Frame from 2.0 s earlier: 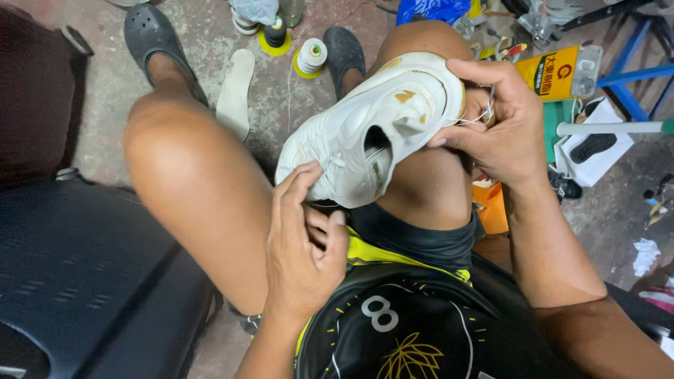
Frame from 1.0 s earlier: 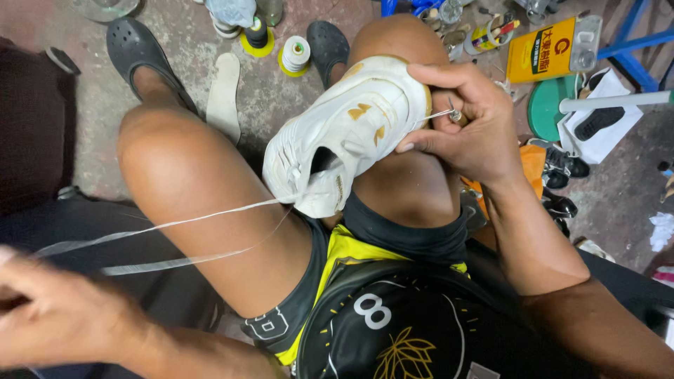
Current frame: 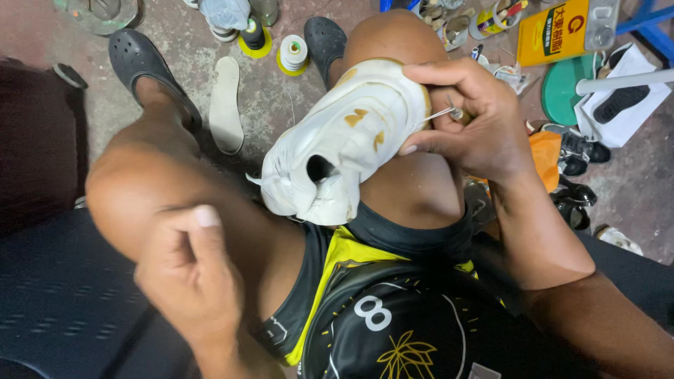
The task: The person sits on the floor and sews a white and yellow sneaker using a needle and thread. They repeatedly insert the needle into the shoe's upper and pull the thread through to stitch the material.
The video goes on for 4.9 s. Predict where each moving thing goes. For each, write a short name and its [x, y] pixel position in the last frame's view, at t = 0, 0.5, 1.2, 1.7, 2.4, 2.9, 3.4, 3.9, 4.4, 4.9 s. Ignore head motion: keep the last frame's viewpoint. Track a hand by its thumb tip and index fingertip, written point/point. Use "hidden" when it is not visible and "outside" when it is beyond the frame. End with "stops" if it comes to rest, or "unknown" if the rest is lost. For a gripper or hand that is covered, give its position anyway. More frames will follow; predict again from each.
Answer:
white and yellow sneaker: [343, 139] [346, 123] [324, 146] [316, 151] [304, 148] [308, 149] [295, 150] [290, 158] [296, 155] [303, 153]
stitching awl needle: [454, 113] [442, 120] [417, 136] [406, 141] [414, 157] [458, 145] [341, 164] [353, 140] [396, 91] [440, 154]
white sewing thread: hidden hidden hidden hidden [376, 159] [399, 148] hidden hidden hidden [405, 109]
left hand: [214, 210]/[222, 225] [305, 184]/[308, 161] [302, 179]/[302, 159] [306, 180]/[303, 159] [291, 180]/[277, 160] [301, 179]/[301, 159] [316, 188]/[312, 172] [312, 200]/[308, 175] [298, 221]/[295, 182] [308, 178]/[302, 159]
right hand: [404, 148]/[415, 79] [402, 149]/[415, 82] [370, 174]/[373, 99] [365, 175]/[362, 100] [382, 179]/[392, 130] [418, 149]/[439, 169] [305, 168]/[341, 166] [309, 133]/[343, 142] [381, 95]/[377, 123] [418, 156]/[406, 128]

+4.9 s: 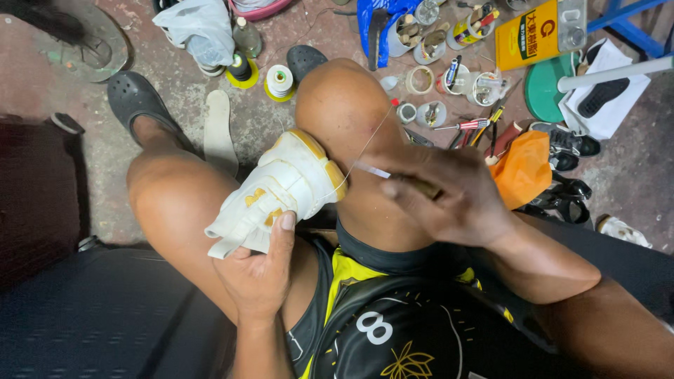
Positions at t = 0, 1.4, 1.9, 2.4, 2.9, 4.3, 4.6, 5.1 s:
white and yellow sneaker: [279, 192] [272, 191] [281, 191] [280, 186] [275, 192] [296, 191] [301, 184] [308, 181]
stitching awl needle: [405, 182] [353, 191] [347, 193] [336, 190] [333, 196] [390, 172] [390, 166] [374, 188]
white sewing thread: [366, 145] [345, 154] [345, 154] [345, 154] [345, 154] [367, 173] [290, 287] [394, 130]
left hand: [287, 215]/[279, 197] [292, 208]/[282, 192] [307, 210]/[299, 198] [306, 209]/[291, 191] [298, 210]/[292, 194] [306, 250]/[297, 242] [271, 308]/[279, 302] [278, 220]/[282, 200]
right hand: [386, 185]/[371, 161] [370, 217]/[329, 193] [377, 224]/[334, 201] [360, 213]/[336, 198] [371, 218]/[339, 199] [371, 178]/[389, 167] [374, 176]/[387, 161] [388, 189]/[403, 184]

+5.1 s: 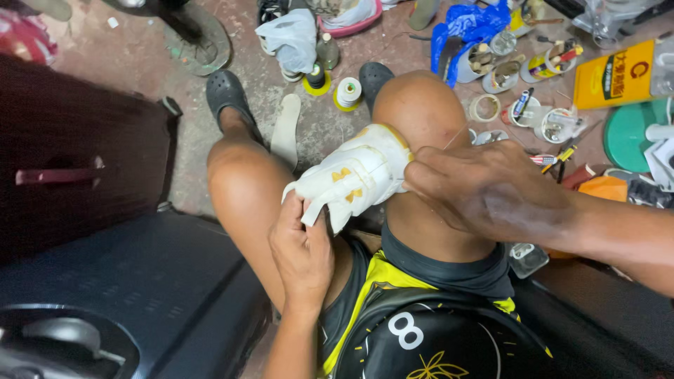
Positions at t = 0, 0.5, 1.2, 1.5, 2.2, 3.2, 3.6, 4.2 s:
white and yellow sneaker: [351, 174] [344, 179] [337, 181] [337, 182] [335, 181] [324, 190] [335, 180] [335, 180]
stitching awl needle: [409, 185] hidden hidden hidden hidden hidden [415, 204] [411, 198]
white sewing thread: [451, 142] [451, 142] [451, 142] [451, 142] hidden [396, 183] [390, 193] [364, 215]
left hand: [320, 203]/[326, 187] [334, 207]/[346, 200] [330, 212]/[340, 202] [331, 213]/[342, 204] [330, 214]/[340, 195] [299, 240]/[296, 224] [394, 218]/[379, 201] [339, 232]/[330, 201]
right hand: [422, 189]/[436, 184] [425, 193]/[412, 183] [401, 199]/[400, 190] [397, 197]/[396, 185] [379, 194]/[405, 173] [423, 188]/[464, 174] [419, 209]/[445, 187] [405, 209]/[413, 197]

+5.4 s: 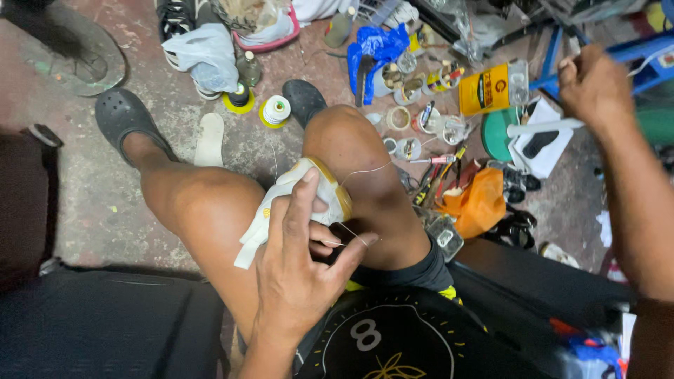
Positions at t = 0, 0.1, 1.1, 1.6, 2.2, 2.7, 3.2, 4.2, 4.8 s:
white and yellow sneaker: [295, 205] [300, 201] [316, 195] [346, 179] [360, 179] [364, 176] [362, 179] [372, 177] [342, 186]
stitching awl needle: hidden hidden [368, 190] [424, 162] [445, 162] [441, 168] [440, 169] [446, 167] [424, 177]
white sewing thread: [363, 172] [372, 186] [375, 197] [423, 163] [347, 231] [237, 241] [303, 188] [441, 166] [411, 179]
left hand: [370, 238]/[309, 168] [370, 236]/[307, 164] [296, 234]/[295, 229] [308, 242]/[304, 236] [332, 244]/[336, 242] [124, 281]/[134, 324] [338, 223]/[332, 215] [351, 243]/[353, 206] [335, 214]/[335, 194]
right hand: [543, 54]/[557, 53] [504, 74]/[492, 74] [349, 221]/[339, 169] [387, 193]/[384, 144] [406, 189]/[408, 143] [406, 188]/[409, 143] [405, 195]/[405, 147] [413, 193]/[412, 146] [392, 202]/[390, 154]

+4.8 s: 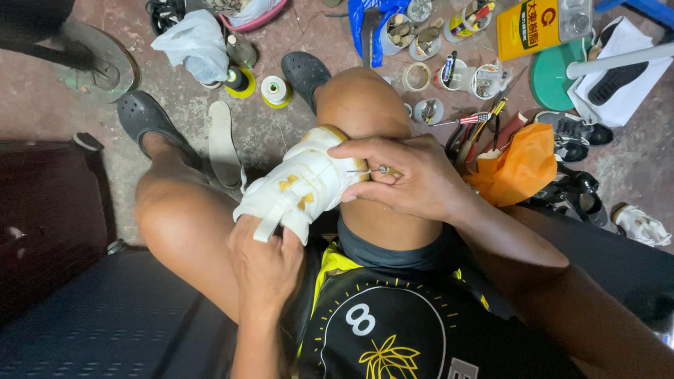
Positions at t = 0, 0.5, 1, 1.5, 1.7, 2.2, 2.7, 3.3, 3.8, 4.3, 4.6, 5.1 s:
white and yellow sneaker: [300, 184] [281, 188] [276, 190] [261, 196] [256, 198] [265, 200] [265, 206] [267, 195] [266, 197] [266, 193] stops
stitching awl needle: [381, 169] [384, 190] [360, 191] [328, 194] [313, 195] [335, 166] [342, 189] [339, 195] [336, 201] [329, 197] [332, 194] [330, 186]
white sewing thread: [363, 174] [349, 190] [334, 193] [286, 173] [322, 145] [283, 156] [322, 209] [342, 174] [348, 149] stops
left hand: [291, 216]/[287, 197] [270, 207]/[273, 191] [272, 218]/[276, 202] [265, 217]/[261, 203] [270, 218]/[267, 203] [271, 226]/[272, 213] [274, 218]/[267, 205] [281, 201]/[274, 195] [282, 200]/[279, 194] [282, 196]/[279, 190] [290, 194]/[288, 188] [296, 193]/[293, 186]
right hand: [349, 199]/[338, 149] [371, 225]/[349, 137] [342, 204]/[361, 192] [308, 192]/[324, 200] [281, 209]/[300, 206] [294, 170]/[310, 182] [315, 196]/[319, 189] [382, 163]/[375, 156] [354, 204]/[332, 190] [353, 202]/[330, 188] [356, 205]/[334, 186] [360, 202]/[336, 182]

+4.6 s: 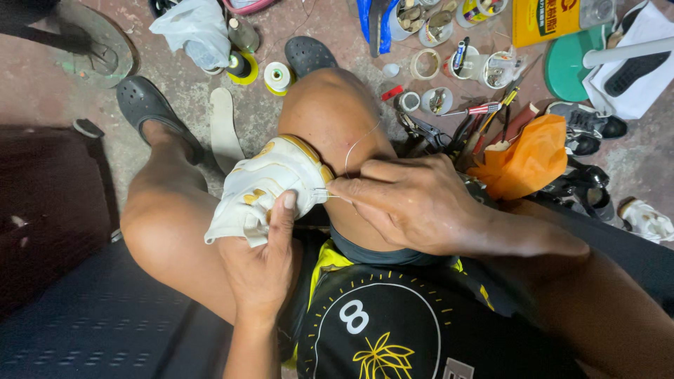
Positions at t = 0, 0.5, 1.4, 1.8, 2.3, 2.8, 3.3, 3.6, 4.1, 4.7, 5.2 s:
white and yellow sneaker: [270, 187] [266, 188] [272, 191] [278, 185] [276, 183] [276, 180] [283, 192] [293, 191] [289, 188] [294, 184] [297, 173]
stitching awl needle: [333, 194] [331, 185] [335, 188] [337, 189] [336, 185] [332, 183] [368, 179] [390, 176] [383, 167] [382, 168] [356, 181]
white sewing thread: [354, 145] [354, 145] [354, 145] [354, 145] [354, 145] [354, 145] [245, 261] [205, 271] [270, 249] [274, 276] [348, 178]
left hand: [289, 194]/[287, 186] [295, 193]/[292, 184] [305, 197]/[301, 187] [304, 195]/[303, 185] [307, 193]/[302, 183] [311, 186]/[307, 181] [246, 272]/[258, 263] [191, 303]/[193, 297] [279, 251]/[272, 250] [276, 282]/[271, 281] [288, 207]/[288, 194]
right hand: [358, 205]/[335, 186] [362, 202]/[336, 181] [380, 217]/[337, 189] [355, 195]/[346, 189] [375, 197]/[338, 184] [345, 190]/[343, 182] [356, 190]/[354, 183] [373, 184]/[388, 173] [368, 174]/[375, 161] [366, 174]/[373, 164] [354, 188]/[365, 179]

